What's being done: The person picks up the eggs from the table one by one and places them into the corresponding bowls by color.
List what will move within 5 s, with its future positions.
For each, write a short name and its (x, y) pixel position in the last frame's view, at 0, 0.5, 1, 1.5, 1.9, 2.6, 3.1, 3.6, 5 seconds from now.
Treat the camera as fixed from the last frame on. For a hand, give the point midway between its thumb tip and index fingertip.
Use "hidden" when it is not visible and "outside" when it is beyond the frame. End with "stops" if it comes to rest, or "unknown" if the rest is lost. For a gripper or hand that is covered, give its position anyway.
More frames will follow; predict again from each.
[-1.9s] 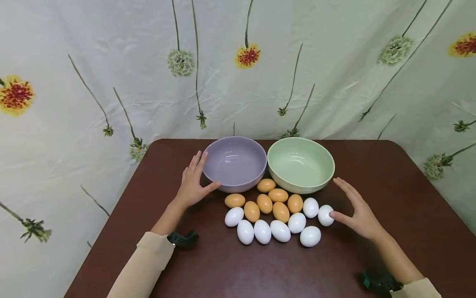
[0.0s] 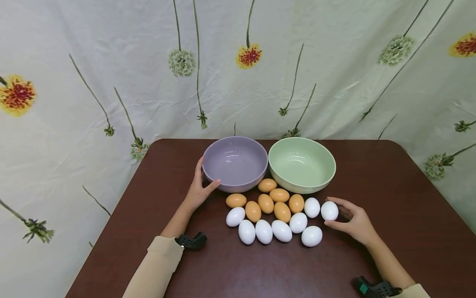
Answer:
white egg: (329, 211) (330, 193) (319, 180) (307, 168) (291, 160) (268, 154) (248, 154) (236, 153) (232, 169)
right hand: (317, 210) (318, 193) (307, 180) (294, 169) (280, 160) (257, 155) (238, 154) (225, 154) (220, 170)

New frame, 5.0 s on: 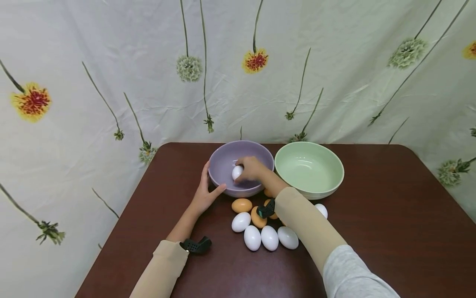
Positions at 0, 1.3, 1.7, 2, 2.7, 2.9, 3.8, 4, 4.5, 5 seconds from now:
right hand: (226, 173) (230, 154) (242, 157) (253, 163) (282, 186) (292, 192) (316, 207) (314, 209) (311, 211) (308, 211)

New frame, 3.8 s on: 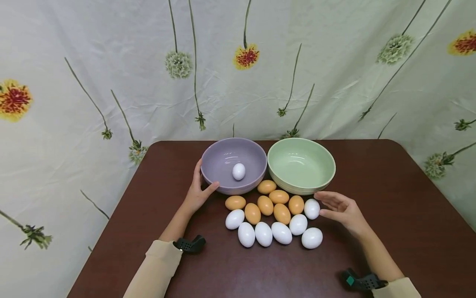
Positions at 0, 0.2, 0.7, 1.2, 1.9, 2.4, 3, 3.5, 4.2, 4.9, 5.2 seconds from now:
white egg: (312, 209) (312, 209) (312, 208) (313, 209) (313, 207) (310, 195) (294, 179) (273, 169) (245, 162) (228, 159) (221, 161)
right hand: (308, 203) (306, 204) (303, 207) (301, 207) (302, 205) (299, 194) (282, 179) (264, 168) (235, 161) (217, 157) (210, 159)

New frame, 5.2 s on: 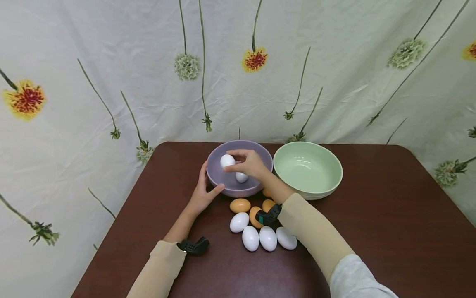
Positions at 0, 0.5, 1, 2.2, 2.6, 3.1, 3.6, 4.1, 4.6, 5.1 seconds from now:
white egg: (228, 163) (223, 169) (224, 176) (225, 179) (237, 175) stops
right hand: (216, 160) (210, 169) (211, 175) (212, 178) (212, 171) (225, 165) (240, 166) (256, 173) (271, 186) (284, 202)

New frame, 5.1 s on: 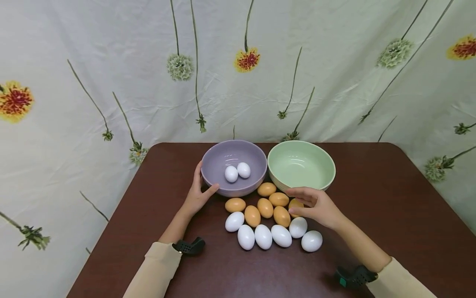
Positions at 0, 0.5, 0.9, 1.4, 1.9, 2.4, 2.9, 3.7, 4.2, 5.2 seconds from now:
white egg: (312, 241) (312, 241) (312, 241) (312, 241) (313, 242) (314, 234) (306, 217) (291, 202) (274, 190) (244, 174)
right hand: (279, 200) (295, 219) (302, 228) (303, 235) (303, 241) (304, 232) (296, 216) (281, 202) (263, 190) (234, 174)

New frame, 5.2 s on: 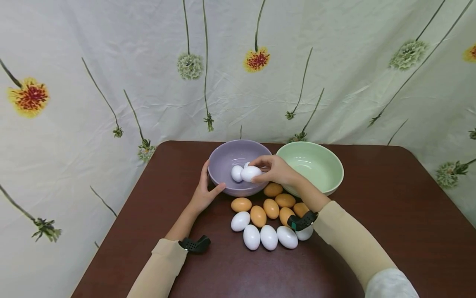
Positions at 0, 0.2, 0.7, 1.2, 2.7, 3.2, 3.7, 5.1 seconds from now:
white egg: (251, 174) (247, 175) (240, 175) (240, 178) stops
right hand: (241, 173) (236, 174) (230, 175) (230, 178) (232, 172) (248, 174) (262, 181) (293, 213)

